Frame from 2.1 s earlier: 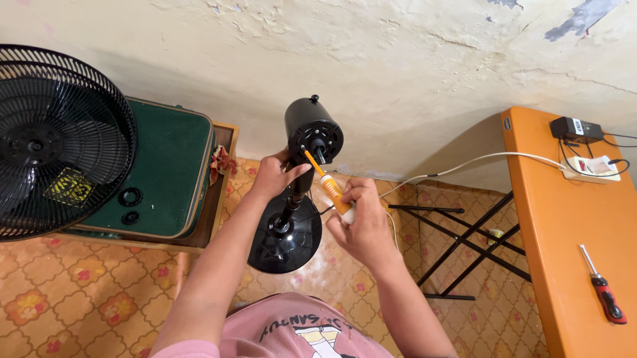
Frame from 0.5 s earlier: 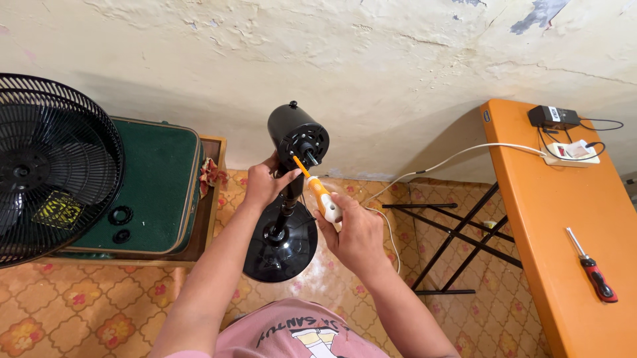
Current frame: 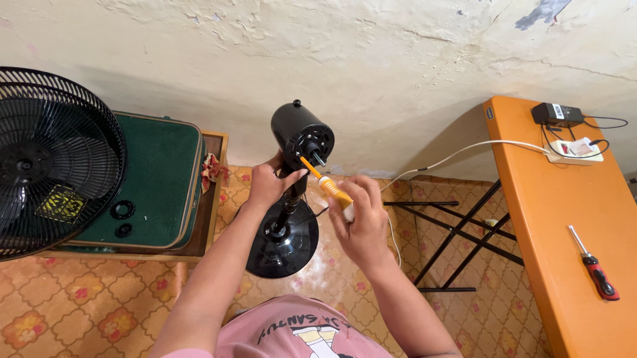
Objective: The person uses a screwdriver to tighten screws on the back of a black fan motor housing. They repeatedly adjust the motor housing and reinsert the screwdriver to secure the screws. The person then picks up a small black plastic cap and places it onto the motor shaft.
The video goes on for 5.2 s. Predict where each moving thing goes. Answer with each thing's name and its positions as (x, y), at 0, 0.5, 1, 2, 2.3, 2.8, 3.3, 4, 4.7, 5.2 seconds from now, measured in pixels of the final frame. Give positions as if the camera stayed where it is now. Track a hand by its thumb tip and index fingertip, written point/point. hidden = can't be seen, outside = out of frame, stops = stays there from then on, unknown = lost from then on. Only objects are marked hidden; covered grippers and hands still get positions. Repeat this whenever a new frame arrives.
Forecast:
left hand: (304, 171)/(292, 152) (305, 172)/(294, 154) (296, 178)/(270, 135) (298, 173)/(276, 127) stops
right hand: (332, 202)/(345, 187) (340, 212)/(340, 199) (343, 202)/(345, 194) (331, 202)/(347, 193) (331, 218)/(349, 199) (324, 208)/(349, 203) (334, 221)/(335, 197) (331, 228)/(342, 210) (333, 226)/(337, 202) (335, 224)/(352, 202)

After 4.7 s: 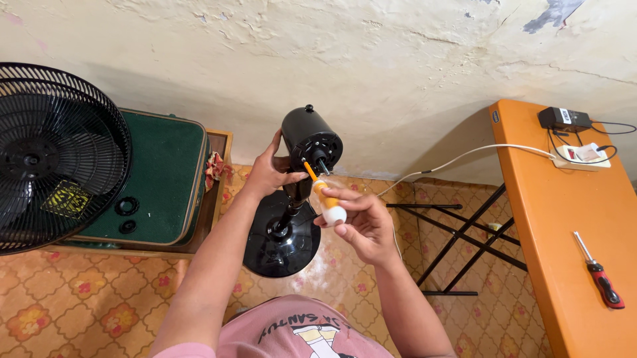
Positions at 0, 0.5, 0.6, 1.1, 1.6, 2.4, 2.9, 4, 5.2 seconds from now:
orange and white screwdriver: (320, 188) (330, 187) (330, 188) (324, 188) (317, 186) (323, 187) (342, 189) (337, 200) (247, 222)
black fan motor housing on stand: (311, 139) (309, 139) (310, 139) (309, 139) (308, 139) (310, 141) (306, 141) (296, 131) (296, 131)
small silver screw: (304, 159) (306, 158) (307, 158) (308, 158) (315, 158) (314, 164) (310, 167) (288, 177) hidden
left hand: (303, 176)/(280, 128) (302, 176)/(279, 129) (302, 175)/(278, 129) (301, 176)/(279, 128) (300, 174)/(278, 128) (303, 177)/(280, 130) (301, 177)/(274, 131) (272, 177)/(284, 171) (172, 227)/(172, 222)
right hand: (337, 227)/(341, 203) (339, 225)/(357, 203) (336, 228)/(351, 203) (329, 231)/(351, 206) (322, 228)/(323, 200) (320, 224)/(330, 199) (360, 197)/(366, 201) (365, 204)/(368, 207) (266, 225)/(272, 223)

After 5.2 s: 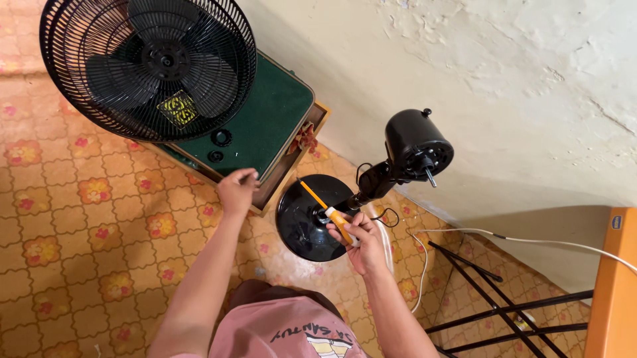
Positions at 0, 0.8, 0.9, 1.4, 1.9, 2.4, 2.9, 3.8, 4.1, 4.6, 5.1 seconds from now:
orange and white screwdriver: (331, 213) (336, 211) (336, 212) (352, 225) (395, 236) (413, 249) (425, 253) (431, 258) (434, 251) (449, 241) (447, 238)
small silver screw: hidden hidden (251, 157) (266, 163) (285, 171) stops
small silver screw: (237, 154) hidden hidden hidden (351, 190) (397, 201) (391, 199) (408, 202) (417, 189) (426, 175) (450, 182)
left hand: (255, 174)/(256, 169) (245, 157)/(242, 148) (244, 156)/(244, 152) (248, 157)/(245, 154) (349, 190)/(350, 184) (386, 203)/(392, 201) (383, 192)/(388, 197) (402, 193)/(405, 198) (409, 187)/(414, 189) (419, 178)/(423, 181) (414, 161)/(396, 137)
right hand: (347, 225)/(354, 227) (350, 226)/(358, 227) (352, 228)/(359, 228) (366, 242)/(374, 244) (397, 253)/(392, 240) (412, 260)/(413, 245) (424, 266)/(432, 250) (427, 271)/(438, 255) (428, 264)/(440, 248) (442, 260)/(459, 237) (442, 258)/(458, 235)

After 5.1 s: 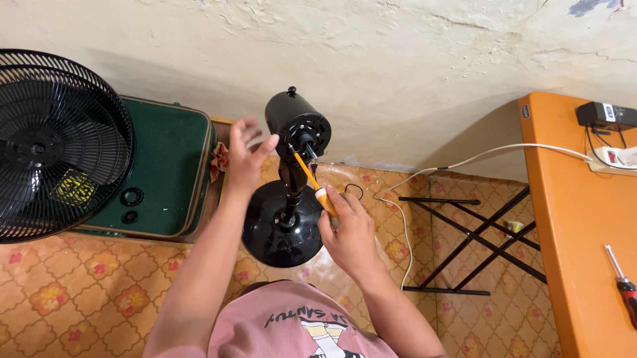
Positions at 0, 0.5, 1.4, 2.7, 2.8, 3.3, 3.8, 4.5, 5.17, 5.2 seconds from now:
orange and white screwdriver: (320, 194) (318, 191) (318, 190) (316, 179) (319, 177) (326, 179) (321, 179) (322, 176) (326, 180) (327, 180)
black fan motor housing on stand: (297, 124) (300, 126) (304, 133) (308, 126) (307, 126) (308, 125) (305, 123) (308, 124) stops
left hand: (275, 140)/(258, 125) (282, 142)/(269, 98) (287, 138)/(278, 104) (288, 149)/(276, 105) (287, 149)/(275, 105) (290, 146)/(277, 105) (289, 144)/(275, 103) (287, 142)/(276, 105) (301, 166)/(277, 113) (301, 167)/(277, 113)
right hand: (324, 213)/(329, 187) (324, 211)/(326, 187) (323, 205)/(328, 190) (322, 212)/(330, 199) (329, 206)/(333, 196) (331, 204)/(357, 198) (325, 211)/(353, 208) (326, 199)/(352, 194) (330, 202)/(349, 195) (333, 202)/(350, 195)

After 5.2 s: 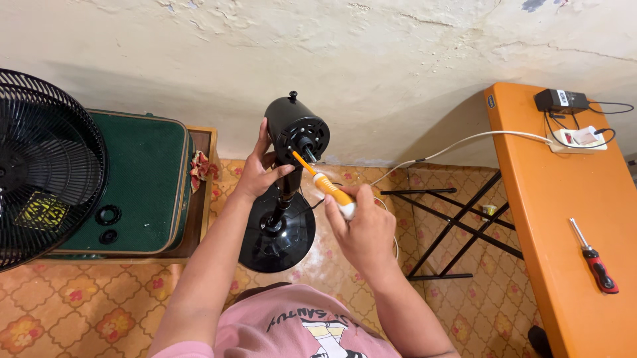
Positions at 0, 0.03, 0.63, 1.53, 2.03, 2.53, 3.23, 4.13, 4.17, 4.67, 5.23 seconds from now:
orange and white screwdriver: (321, 180) (322, 180) (344, 170) (326, 146) (326, 153) (324, 155) (326, 158) stops
left hand: (291, 169)/(263, 118) (291, 170)/(263, 118) (286, 169)/(255, 122) (286, 166)/(256, 125) (290, 167)/(259, 123) (284, 152)/(260, 121) (281, 158)/(259, 121) (284, 169)/(277, 132) (284, 169)/(277, 132) (271, 159)/(270, 131) (270, 155)/(273, 133)
right hand: (327, 202)/(345, 193) (330, 201)/(346, 193) (345, 185)/(346, 188) (303, 163)/(308, 161) (304, 163)/(308, 163) (303, 164)/(309, 165) (308, 160)/(311, 164) (312, 160)/(304, 166) (313, 160)/(305, 165) (315, 157)/(308, 159) (313, 156)/(308, 159)

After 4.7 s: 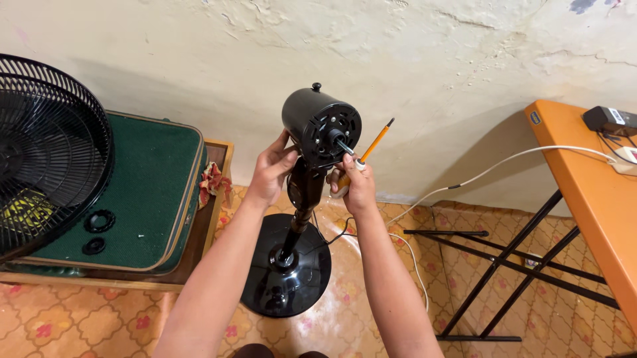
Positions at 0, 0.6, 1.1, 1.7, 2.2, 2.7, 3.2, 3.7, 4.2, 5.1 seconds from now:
orange and white screwdriver: (361, 162) (359, 163) (358, 165) (365, 136) (367, 144) (358, 222) (370, 251) (376, 243) (374, 235) (367, 225)
black fan motor housing on stand: (320, 125) (317, 123) (312, 129) (331, 141) (330, 140) (327, 130) (338, 140) (340, 148) (322, 142) (318, 144)
left hand: (295, 151)/(295, 124) (295, 147)/(298, 126) (328, 178)/(295, 128) (333, 187)/(303, 122) (329, 192)/(303, 128) (309, 166)/(285, 97) (322, 184)/(304, 104) (335, 177)/(321, 102) (327, 164)/(302, 99) (316, 171)/(300, 104)
right hand: (348, 155)/(338, 160) (345, 154)/(338, 160) (338, 161)/(334, 163) (340, 185)/(350, 124) (335, 180)/(344, 144) (351, 239)/(354, 215) (371, 272)/(382, 248) (378, 265)/(388, 243) (376, 255)/(388, 238) (374, 243)/(383, 228)

